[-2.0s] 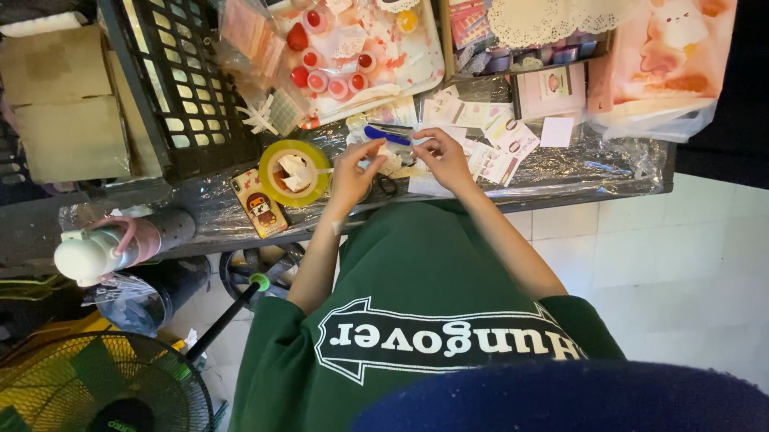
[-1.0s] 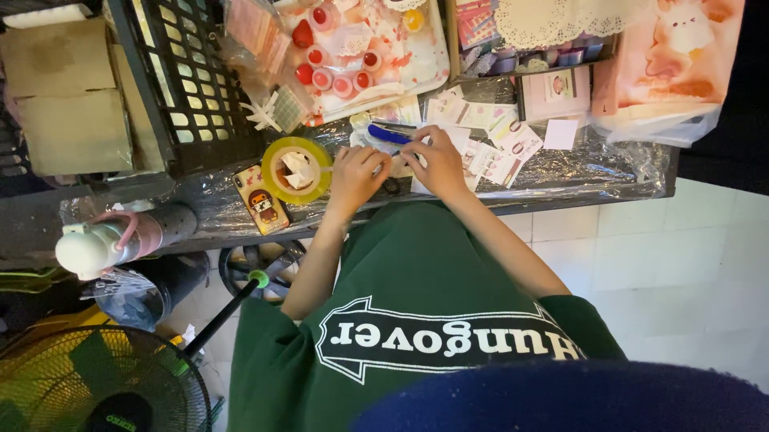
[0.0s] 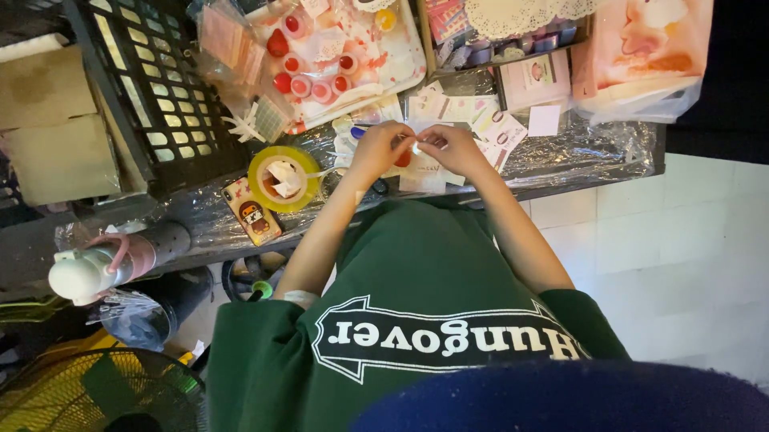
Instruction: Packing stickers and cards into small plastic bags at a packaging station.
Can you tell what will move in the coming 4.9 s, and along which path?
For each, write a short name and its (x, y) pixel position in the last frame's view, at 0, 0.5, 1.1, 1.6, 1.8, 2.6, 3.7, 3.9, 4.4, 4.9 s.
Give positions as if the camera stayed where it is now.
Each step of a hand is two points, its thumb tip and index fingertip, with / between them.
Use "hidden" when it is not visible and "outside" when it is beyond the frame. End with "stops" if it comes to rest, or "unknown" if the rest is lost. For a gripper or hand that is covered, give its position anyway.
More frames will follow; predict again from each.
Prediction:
blue stapler: (358, 132) (358, 132) (358, 132) (358, 132) (358, 132) (411, 107) stops
small clear bag with red strawberry item: (405, 155) (408, 156) (405, 166) (406, 168) (406, 171) (400, 171) stops
left hand: (413, 142)/(411, 138) (402, 145)/(402, 136) (395, 156)/(394, 146) (391, 161)/(390, 151) (388, 166)/(389, 158) (385, 163)/(383, 154) (380, 158)/(371, 136) (379, 157)/(373, 140) (379, 159)/(379, 156) (374, 158)/(371, 152)
right hand: (421, 148)/(422, 141) (428, 139)/(426, 130) (415, 144)/(414, 135) (418, 149)/(418, 141) (416, 149)/(416, 140) (434, 130)/(440, 102) (406, 145)/(410, 139) (401, 149)/(409, 137) (398, 152)/(409, 143) (406, 150)/(406, 147)

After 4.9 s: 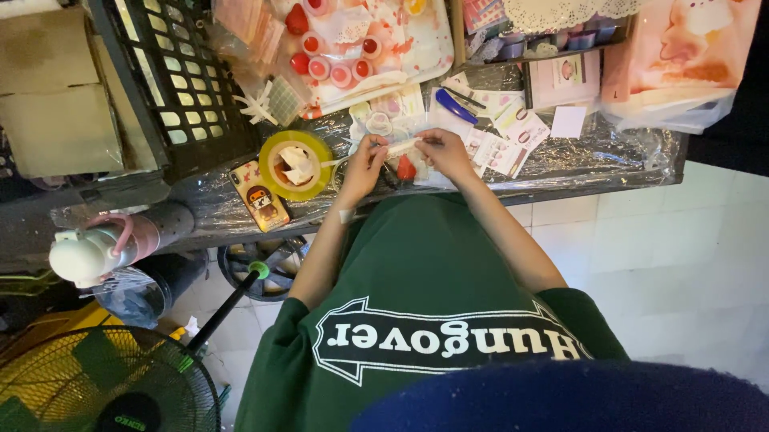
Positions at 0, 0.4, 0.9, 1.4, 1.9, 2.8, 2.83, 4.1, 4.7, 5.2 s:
small empty clear plastic bag: (404, 144) (404, 141) (404, 140) (411, 130) (415, 125) (401, 131) (401, 131) (401, 139) (400, 138) (393, 135)
left hand: (385, 150)/(382, 143) (386, 150)/(382, 143) (383, 149)/(381, 145) (394, 147)/(390, 141) (397, 135)/(395, 127) (395, 134)/(399, 124) (396, 135)/(399, 124) (399, 143)/(396, 139) (394, 139)/(392, 130) (386, 132)/(385, 123)
right hand: (417, 144)/(417, 140) (421, 141)/(419, 141) (422, 140)/(422, 137) (440, 127)/(443, 125) (441, 118)/(444, 115) (403, 132)/(407, 125) (404, 132)/(407, 125) (407, 135)/(409, 134) (404, 136)/(408, 133) (402, 145)/(396, 134)

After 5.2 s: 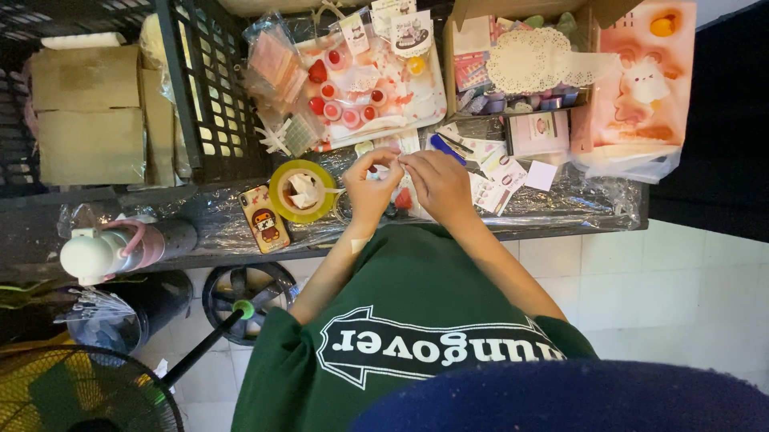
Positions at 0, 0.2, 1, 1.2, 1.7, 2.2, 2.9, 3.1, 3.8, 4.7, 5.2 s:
left hand: (394, 162)/(393, 154) (395, 160)/(394, 154) (404, 160)/(406, 149) (405, 160)/(406, 149) (400, 162)/(401, 156) (399, 158)/(402, 152) (404, 162)/(404, 154) (404, 163)/(402, 158) (406, 167)/(406, 164) (408, 168)/(409, 162) (399, 162)/(401, 156)
right hand: (408, 168)/(404, 158) (407, 169)/(402, 157) (414, 154)/(417, 150) (413, 153)/(417, 151) (409, 163)/(412, 157) (408, 161)/(411, 156) (416, 160)/(417, 152) (416, 162)/(418, 153) (418, 164)/(423, 154) (417, 164)/(422, 159) (433, 152)/(430, 151)

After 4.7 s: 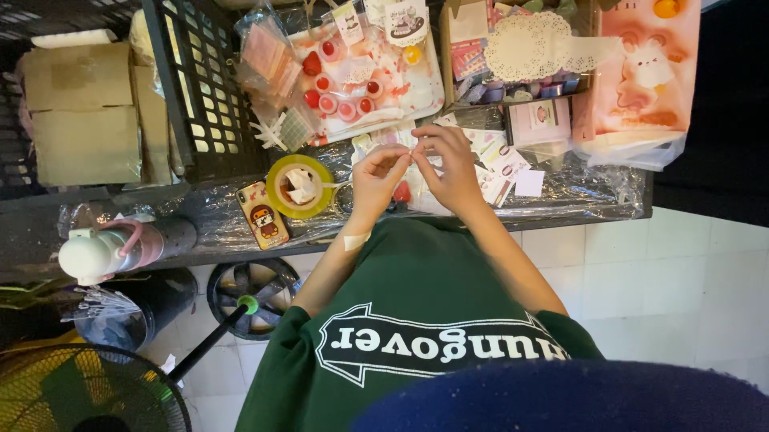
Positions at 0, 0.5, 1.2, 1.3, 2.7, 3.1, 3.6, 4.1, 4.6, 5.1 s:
small empty clear plastic bag: (411, 151) (406, 141) (377, 158) (375, 156) (389, 158) (433, 168) (419, 166) (424, 170) stops
left hand: (406, 160)/(407, 153) (396, 153)/(399, 147) (351, 159)/(353, 156) (349, 158)/(351, 156) (371, 159)/(370, 157) (427, 181)/(424, 162) (407, 174)/(403, 170) (414, 180)/(410, 170) stops
right hand: (415, 155)/(420, 151) (431, 142)/(429, 141) (472, 134)/(476, 133) (475, 121)/(481, 121) (411, 147)/(407, 155) (466, 157)/(465, 156) (453, 172)/(458, 169) (440, 170)/(440, 168) (437, 179)/(434, 175) (430, 179)/(434, 176)

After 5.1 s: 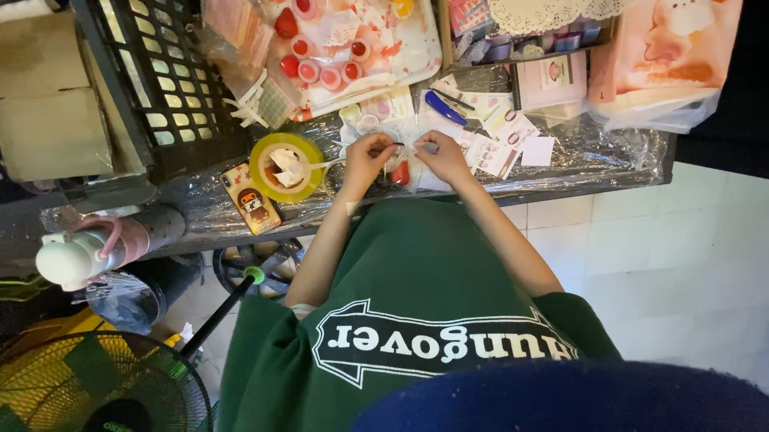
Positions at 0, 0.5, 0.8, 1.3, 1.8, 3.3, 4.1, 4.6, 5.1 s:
blue stapler: (445, 109) (445, 109) (445, 109) (445, 109) (445, 109) (445, 109) (445, 109) (454, 108) (465, 111)
left hand: (396, 148)/(390, 143) (388, 144)/(388, 143) (400, 144)/(391, 146) (400, 146)/(395, 144) (389, 150)/(385, 144) (396, 141)/(392, 142) (406, 140)/(393, 125) (395, 123)/(387, 121) (392, 136)/(397, 127)
right hand: (416, 150)/(421, 146) (409, 152)/(416, 149) (406, 149)/(417, 148) (402, 149)/(417, 151) (410, 149)/(416, 147) (428, 143)/(424, 145) (424, 133)/(424, 136) (448, 112)/(458, 93) (456, 125)/(471, 99)

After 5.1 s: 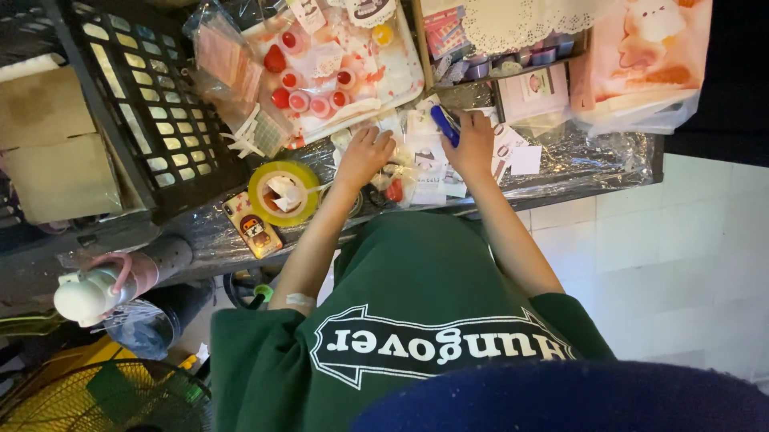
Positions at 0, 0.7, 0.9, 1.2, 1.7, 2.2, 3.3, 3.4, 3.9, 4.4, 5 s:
blue stapler: (445, 125) (433, 124) (427, 132) (426, 132) (425, 134) (443, 134) stops
small clear bag with red strawberry item: (398, 188) (398, 188) (398, 188) (398, 188) (398, 188) (398, 188) hidden hidden (426, 166) stops
small empty clear plastic bag: (399, 151) (403, 150) (402, 149) (403, 149) (363, 156) (307, 175) (329, 151) (326, 146) hidden hidden hidden
left hand: (382, 151)/(387, 142) (385, 158)/(390, 147) (385, 158)/(391, 145) (384, 159)/(391, 143) (357, 163)/(354, 156) (302, 181)/(295, 181) (327, 158)/(321, 155) (326, 163)/(324, 159) (335, 174)/(337, 166) (334, 175)/(334, 165) (325, 177)/(325, 165)
right hand: (444, 137)/(456, 110) (436, 135)/(429, 109) (424, 152)/(408, 130) (423, 154)/(406, 133) (426, 145)/(416, 119) (366, 160)/(362, 153) (375, 165)/(364, 144) (376, 165)/(365, 142) (375, 160)/(355, 142) (369, 161)/(344, 152) (362, 162)/(339, 155)

